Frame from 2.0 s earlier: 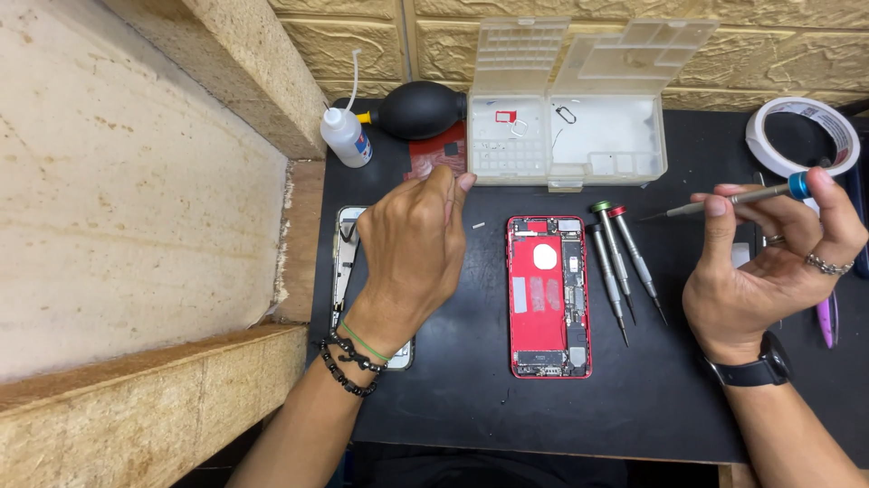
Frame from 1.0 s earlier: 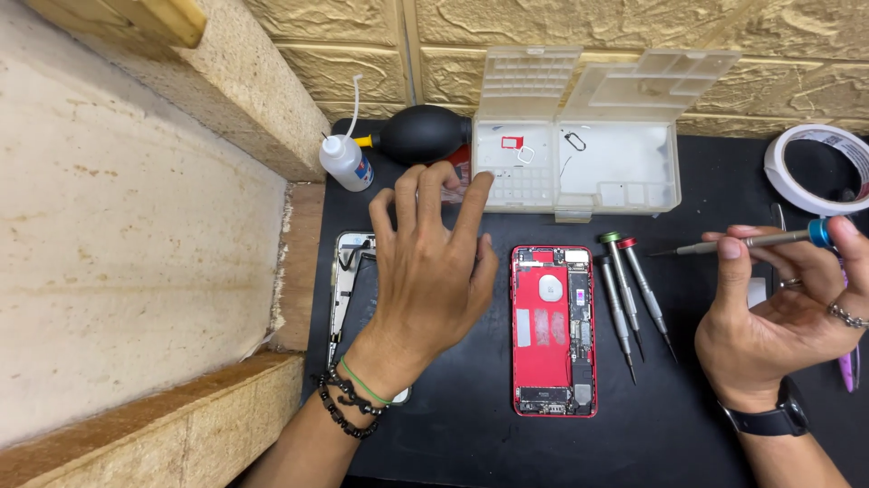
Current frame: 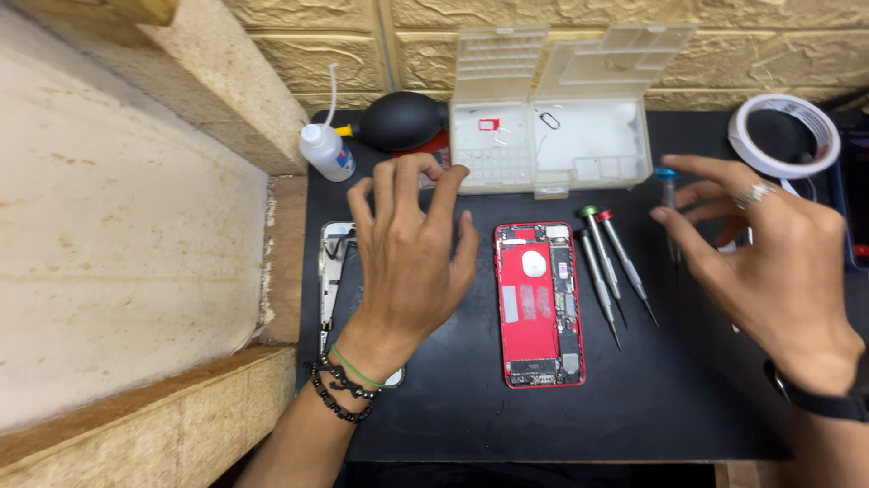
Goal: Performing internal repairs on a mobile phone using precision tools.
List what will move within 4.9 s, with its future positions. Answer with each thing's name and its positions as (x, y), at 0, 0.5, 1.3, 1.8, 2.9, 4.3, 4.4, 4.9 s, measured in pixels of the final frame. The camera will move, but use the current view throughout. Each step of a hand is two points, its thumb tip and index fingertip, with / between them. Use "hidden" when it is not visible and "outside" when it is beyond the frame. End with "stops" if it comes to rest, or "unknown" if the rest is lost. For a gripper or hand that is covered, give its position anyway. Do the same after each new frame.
blue-capped precision screwdriver: (671, 214) (680, 233) (655, 251) (655, 251) (655, 251) hidden hidden hidden
red-capped precision screwdriver: (627, 264) (627, 264) (625, 248) (657, 260) (716, 159) (568, 85) (560, 89) (545, 92)
left hand: (464, 216)/(463, 172) (469, 213)/(471, 176) (468, 216)/(469, 179) (468, 217)/(467, 180) (471, 213)/(468, 203) (469, 206)/(449, 209) (472, 215)/(457, 197) (468, 207)/(466, 174)
right hand: (661, 213)/(670, 162) (662, 239)/(670, 185) (638, 269)/(630, 208) (658, 273)/(653, 203) (714, 161)/(769, 130) (548, 92)/(634, 28) (541, 99)/(627, 32) (528, 99)/(604, 40)

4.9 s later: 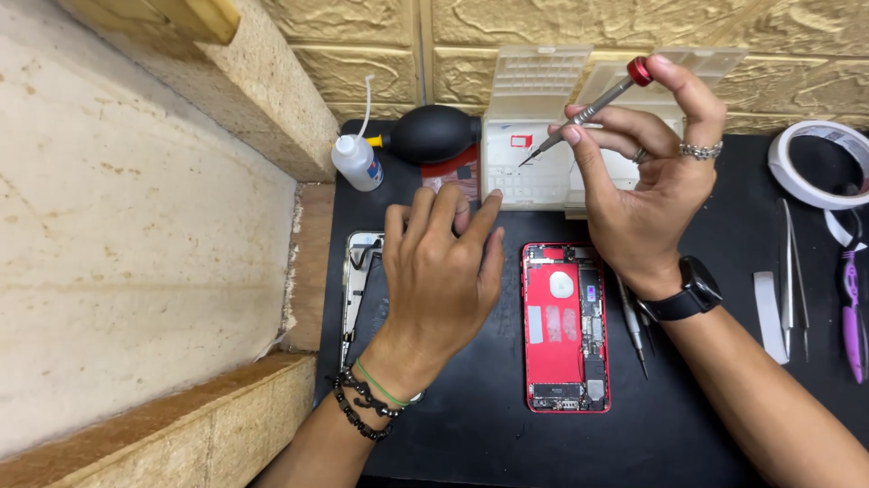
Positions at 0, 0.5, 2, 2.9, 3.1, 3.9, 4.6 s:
red-capped precision screwdriver: (585, 115) (580, 121) (574, 123) (572, 123) (571, 123) (579, 118) (609, 117)
right hand: (569, 122)/(658, 70) (561, 129)/(647, 82) (561, 127)/(644, 77) (558, 127)/(639, 77) (557, 127)/(636, 80) (565, 123)/(653, 75) (592, 112)/(686, 67)

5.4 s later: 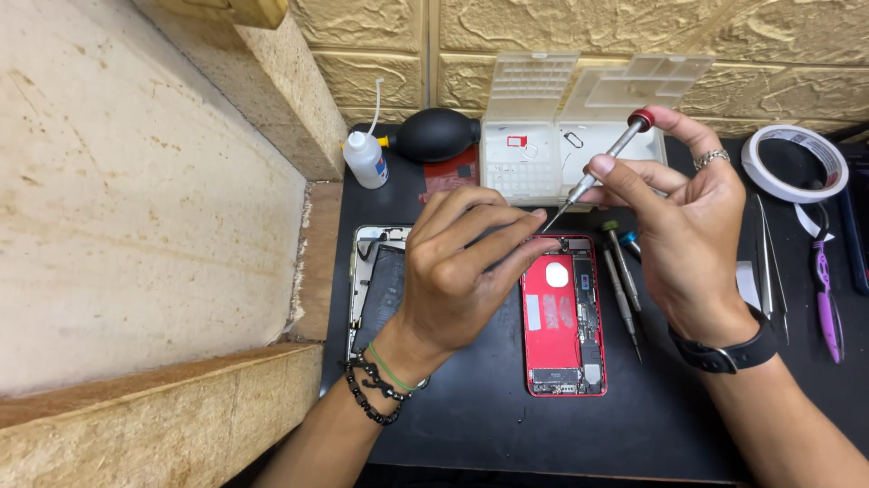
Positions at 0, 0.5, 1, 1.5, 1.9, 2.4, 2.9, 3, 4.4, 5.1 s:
red-capped precision screwdriver: (599, 169) (607, 163) (637, 164) (661, 167) (659, 175) (663, 170) (661, 184) (656, 188) (650, 187) (679, 165)
left hand: (555, 234)/(542, 218) (551, 226)/(543, 217) (549, 237)/(548, 223) (543, 239)/(550, 228) (539, 239)/(546, 227) (541, 228)/(544, 219) stops
right hand: (600, 163)/(646, 115) (599, 158)/(668, 108) (620, 164)/(723, 113) (637, 163)/(770, 123) (638, 172)/(778, 134) (633, 165)/(795, 120) (618, 176)/(755, 142) (616, 178)/(754, 148) (618, 177)/(769, 145) (641, 161)/(801, 135)

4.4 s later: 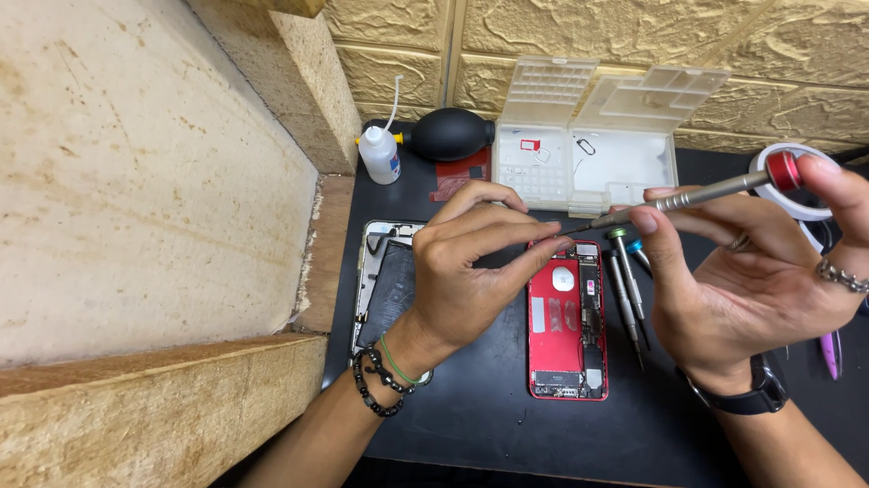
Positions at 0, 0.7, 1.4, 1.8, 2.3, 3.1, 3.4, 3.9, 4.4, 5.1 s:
red-capped precision screwdriver: (680, 201) (733, 178) (790, 183) (741, 214) (708, 215) (696, 216) stops
green-capped precision screwdriver: (631, 285) (631, 285) (631, 285) (631, 285) (631, 285) (631, 285) (637, 279) (650, 273) (786, 205) (736, 225)
left hand: (570, 237)/(558, 226) (571, 234)/(565, 225) (572, 270)/(578, 253) (564, 271)/(567, 258) (547, 272)/(552, 261) (565, 254)/(572, 247) (563, 252)/(574, 241) (570, 267)/(572, 253) (583, 270)/(584, 263) (594, 270)/(595, 268)
right hand: (644, 189)/(803, 164) (668, 174)/(836, 156) (704, 186)/(839, 105) (716, 226)/(731, 160) (685, 224)/(699, 156) (650, 294)/(642, 239) (652, 291)/(630, 217) (657, 282)/(642, 215) (762, 220)/(816, 198) (709, 227)/(868, 166)

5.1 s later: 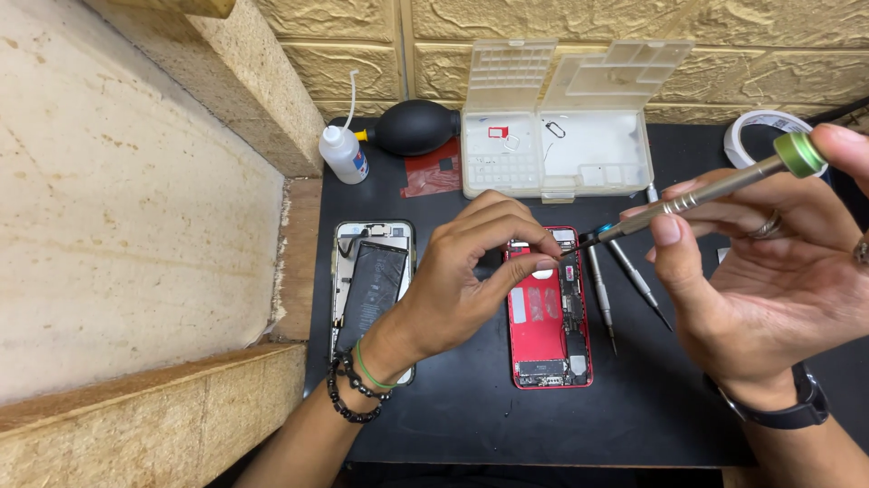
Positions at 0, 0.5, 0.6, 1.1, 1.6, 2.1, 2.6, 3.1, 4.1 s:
green-capped precision screwdriver: (693, 201) (668, 205) (668, 205) (659, 209) (661, 207) (660, 213) (665, 209) stops
right hand: (667, 205)/(819, 129) (644, 204)/(781, 146) (645, 205)/(784, 145) (640, 208)/(766, 150) (640, 204)/(751, 160) (636, 213)/(729, 176) (640, 205)/(768, 151) (644, 207)/(775, 155) (645, 203)/(776, 155)

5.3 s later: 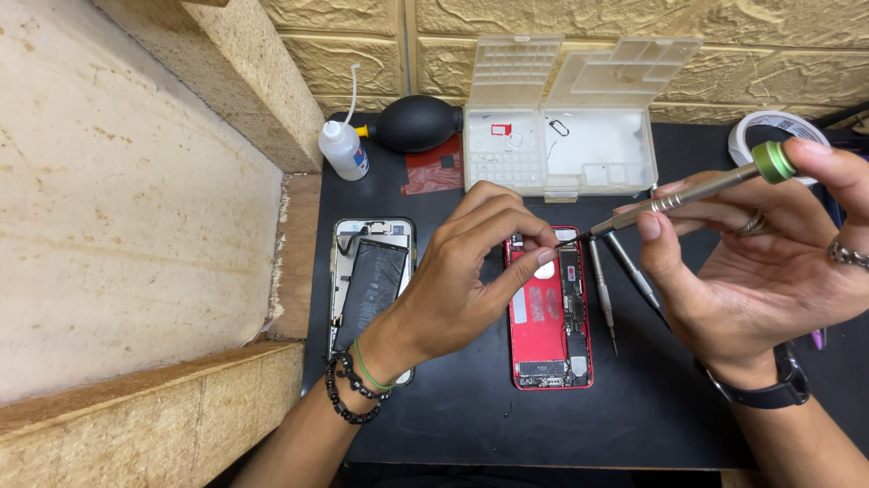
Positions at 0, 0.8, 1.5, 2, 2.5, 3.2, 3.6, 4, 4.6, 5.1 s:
green-capped precision screwdriver: (675, 202) (669, 203) (669, 206) (663, 211) (664, 212) (637, 188) (618, 190) (621, 191) (622, 197) (626, 225)
left hand: (553, 250)/(550, 249) (559, 257)/(549, 251) (554, 252)/(548, 253) (554, 252)/(547, 254) (559, 262)/(550, 251) (478, 254)/(488, 247) (490, 268)/(486, 282) stops
right hand: (653, 197)/(791, 149) (650, 194)/(787, 153) (646, 201)/(778, 154) (642, 203)/(760, 164) (642, 204)/(773, 162) (619, 189)/(723, 151) (607, 189)/(694, 155) (609, 191)/(695, 158) (606, 199)/(690, 169) (613, 219)/(694, 197)

